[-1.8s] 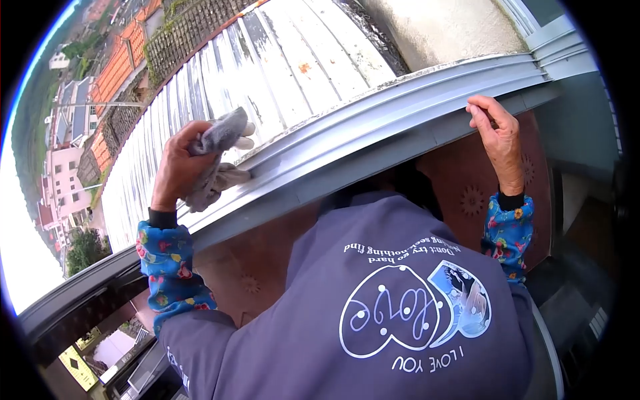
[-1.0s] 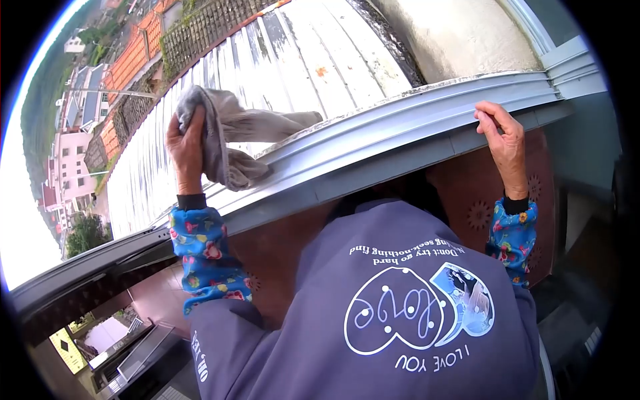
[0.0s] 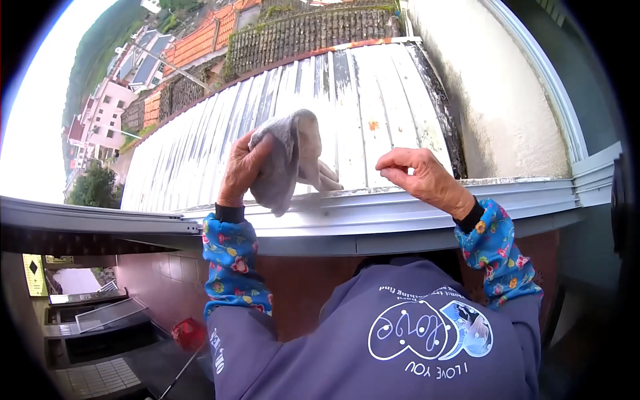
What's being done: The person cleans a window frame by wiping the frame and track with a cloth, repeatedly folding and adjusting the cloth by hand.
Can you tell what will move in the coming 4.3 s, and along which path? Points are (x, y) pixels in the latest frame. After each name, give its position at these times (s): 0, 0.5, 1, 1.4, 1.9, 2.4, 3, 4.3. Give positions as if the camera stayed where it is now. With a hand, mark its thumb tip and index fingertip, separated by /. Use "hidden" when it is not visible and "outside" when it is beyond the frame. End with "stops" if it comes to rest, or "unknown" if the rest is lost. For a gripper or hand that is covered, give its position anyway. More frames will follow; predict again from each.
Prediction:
gray cleaning cloth: (287, 158) (394, 131) (491, 107) (496, 141) (506, 129) (397, 162) (287, 200) (272, 220)
left hand: (271, 138)/(280, 134) (360, 89)/(378, 88) (444, 94)/(415, 75) (482, 98)/(465, 88) (511, 64)/(507, 61) (377, 168)/(387, 127) (298, 192)/(308, 171) (271, 208)/(283, 191)
right hand: (386, 174)/(380, 170) (407, 104)/(407, 105) (490, 26)/(489, 30) (495, 65)/(494, 67) (491, 139)/(482, 40) (358, 125)/(330, 95) (230, 201)/(232, 192) (229, 211)/(230, 209)

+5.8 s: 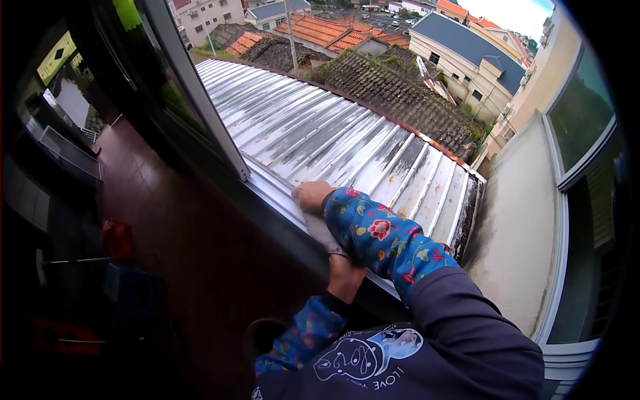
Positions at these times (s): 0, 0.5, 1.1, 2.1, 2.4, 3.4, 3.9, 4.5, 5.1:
gray cleaning cloth: (320, 230) (359, 254) (415, 292) (461, 336) (434, 320) (446, 325) (398, 280) (411, 295) (469, 344)
left hand: (330, 231)/(355, 221) (379, 255)/(400, 247) (441, 294)/(457, 286) (478, 330)/(485, 330) (449, 310)/(464, 305) (460, 324)/(474, 323) (410, 279)/(430, 271) (429, 291)/(447, 283) (486, 345)/(491, 345)
right hand: (301, 198)/(298, 200) (337, 225)/(332, 223) (390, 263)/(385, 259) (440, 300)/(438, 293) (406, 275)/(407, 268) (424, 285)/(426, 277) (363, 236)/(366, 230) (379, 254)/(380, 247) (459, 308)/(461, 302)

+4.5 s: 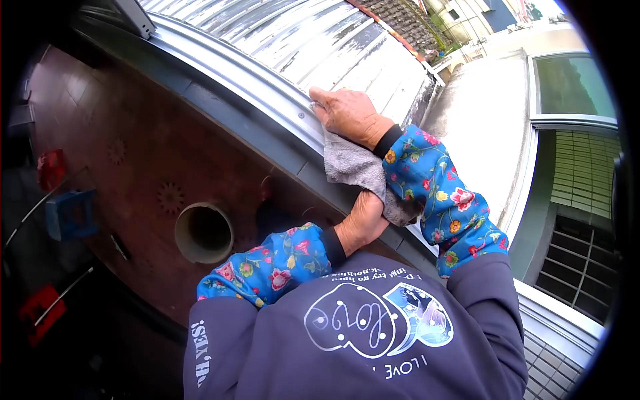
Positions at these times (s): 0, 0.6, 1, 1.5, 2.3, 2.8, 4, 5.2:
gray cleaning cloth: (358, 168) (426, 247) (435, 259) (417, 240) (440, 238) (454, 239) (480, 270) (466, 249)
left hand: (386, 165)/(409, 160) (449, 255)/(452, 255) (445, 277)/(448, 267) (432, 248)/(437, 252) (436, 261)/(447, 251) (441, 257)/(439, 213) (490, 261)/(501, 237) (504, 218)/(498, 215)
right hand: (315, 108)/(317, 100) (416, 198)/(419, 191) (440, 222)/(442, 217) (406, 186)/(408, 181) (468, 218)/(472, 203) (484, 225)/(490, 211) (507, 249)/(503, 246) (460, 235)/(484, 194)

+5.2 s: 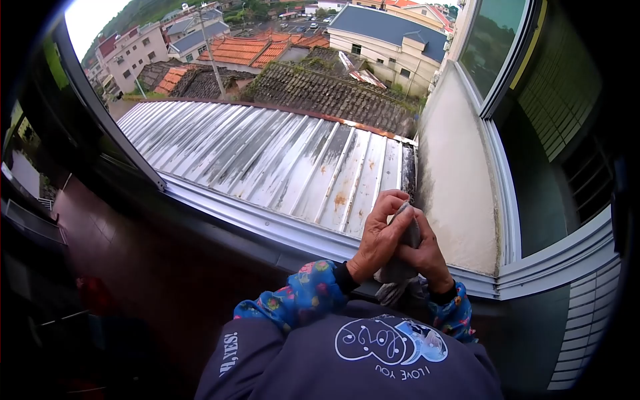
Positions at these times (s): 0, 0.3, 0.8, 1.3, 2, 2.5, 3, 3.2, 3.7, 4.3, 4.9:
gray cleaning cloth: (402, 255) (377, 252) (372, 268) (372, 276) (367, 277) (353, 270) (332, 271) (305, 264) (293, 255) (383, 285) (392, 280)
left hand: (410, 209)/(407, 211) (360, 225)/(372, 212) (353, 252)/(377, 246) (339, 263)/(362, 254) (342, 266)/(364, 259) (348, 272)/(369, 266) (318, 264)/(343, 254) (286, 254)/(307, 241) (269, 246)/(287, 231) (376, 282)/(389, 290) (279, 220)/(278, 211)
right hand: (390, 248)/(398, 207) (367, 232)/(363, 213) (334, 249)/(333, 242) (331, 258)/(326, 252) (342, 261)/(328, 248) (343, 262)/(335, 246) (313, 250)/(306, 244) (282, 238)/(278, 234) (265, 232)/(262, 228) (372, 268)/(366, 266) (371, 252)/(371, 243)

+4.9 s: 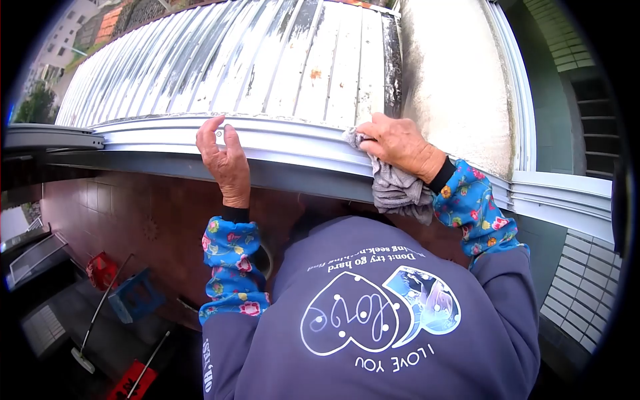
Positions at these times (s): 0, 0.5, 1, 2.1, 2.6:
gray cleaning cloth: (396, 183) (344, 161) (359, 163) (384, 178) (420, 192)
left hand: (229, 128)/(225, 118) (241, 124)/(234, 112) (219, 111)/(213, 104) (220, 112)/(214, 107) (212, 116)/(206, 111)
right hand: (365, 146)/(364, 134) (294, 125)/(301, 118) (308, 124)/(302, 116) (351, 139)/(343, 136) (422, 156)/(415, 155)

